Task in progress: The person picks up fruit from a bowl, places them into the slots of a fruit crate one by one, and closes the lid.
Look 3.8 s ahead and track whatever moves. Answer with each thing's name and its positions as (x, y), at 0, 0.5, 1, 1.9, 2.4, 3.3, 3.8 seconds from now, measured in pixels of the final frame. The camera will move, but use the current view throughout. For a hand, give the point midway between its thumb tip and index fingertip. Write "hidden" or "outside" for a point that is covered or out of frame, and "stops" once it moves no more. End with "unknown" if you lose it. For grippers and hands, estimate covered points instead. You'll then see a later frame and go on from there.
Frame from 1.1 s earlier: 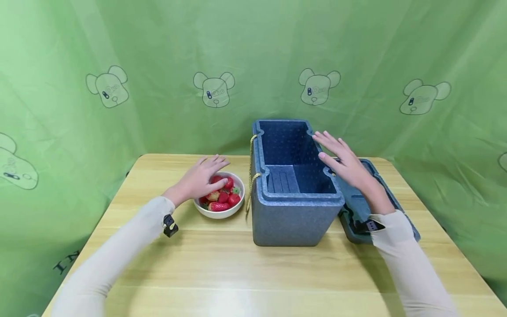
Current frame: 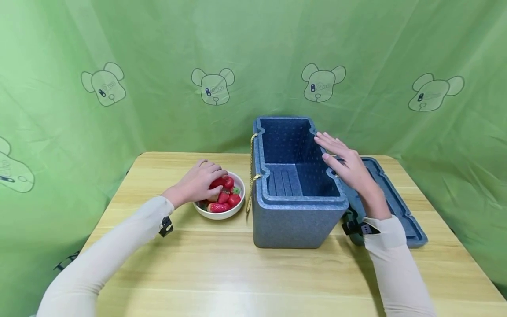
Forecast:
red strawberry: (217, 182) (217, 182) (217, 181) (214, 179) (218, 168) (234, 128) (253, 118)
left hand: (237, 181) (234, 182) (235, 182) (232, 179) (234, 168) (249, 130) (269, 121)

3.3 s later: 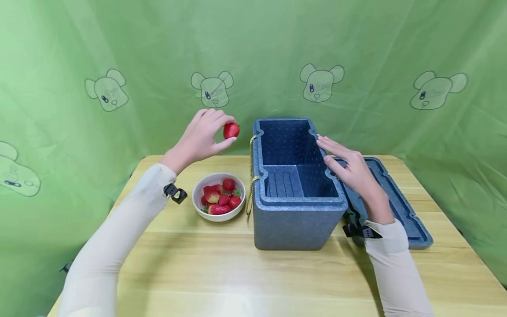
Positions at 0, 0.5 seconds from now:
red strawberry: (231, 130) (251, 120)
left hand: (248, 132) (267, 122)

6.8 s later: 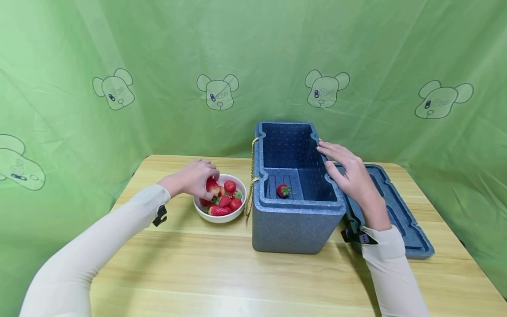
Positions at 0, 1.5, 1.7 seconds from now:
red and yellow pear: (214, 188) (222, 138) (231, 136)
left hand: (228, 188) (238, 140) (246, 138)

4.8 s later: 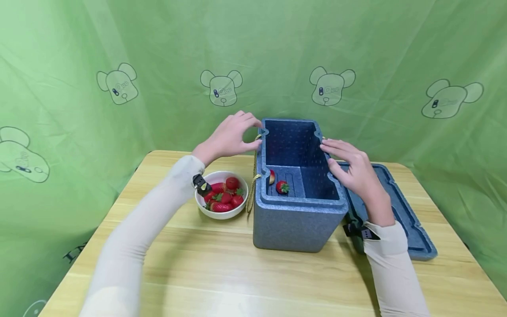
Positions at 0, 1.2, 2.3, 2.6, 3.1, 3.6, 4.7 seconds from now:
left hand: (273, 136) (248, 182) (246, 187) (244, 186) (242, 182) (235, 181) (239, 188)

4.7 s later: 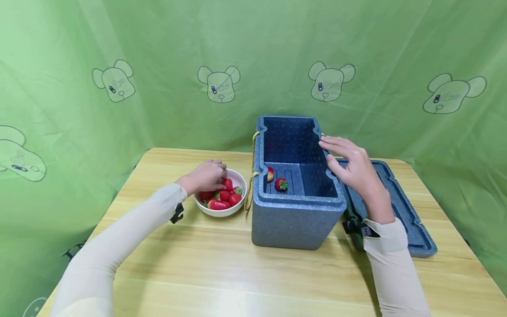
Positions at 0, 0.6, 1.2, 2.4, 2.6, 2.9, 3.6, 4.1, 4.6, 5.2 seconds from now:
red strawberry: (227, 184) (227, 181) (222, 170) (235, 131) (245, 129) (259, 127) (281, 135) (284, 142) hidden hidden
left hand: (238, 185) (240, 183) (232, 171) (245, 132) (253, 130) (268, 129) (290, 136) (294, 143) (303, 141) (291, 136)

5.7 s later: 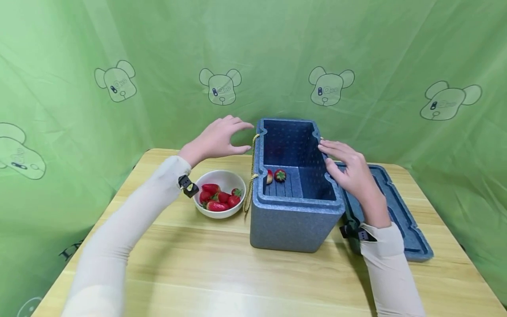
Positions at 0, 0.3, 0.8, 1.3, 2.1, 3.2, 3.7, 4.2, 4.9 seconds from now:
small dark red fruit: hidden hidden hidden hidden (222, 189) (227, 184) (226, 171) (227, 147) (259, 131)
left hand: (264, 139) (253, 156) (246, 183) (239, 194) (237, 193) (241, 185) (239, 172) (240, 148) (272, 132)

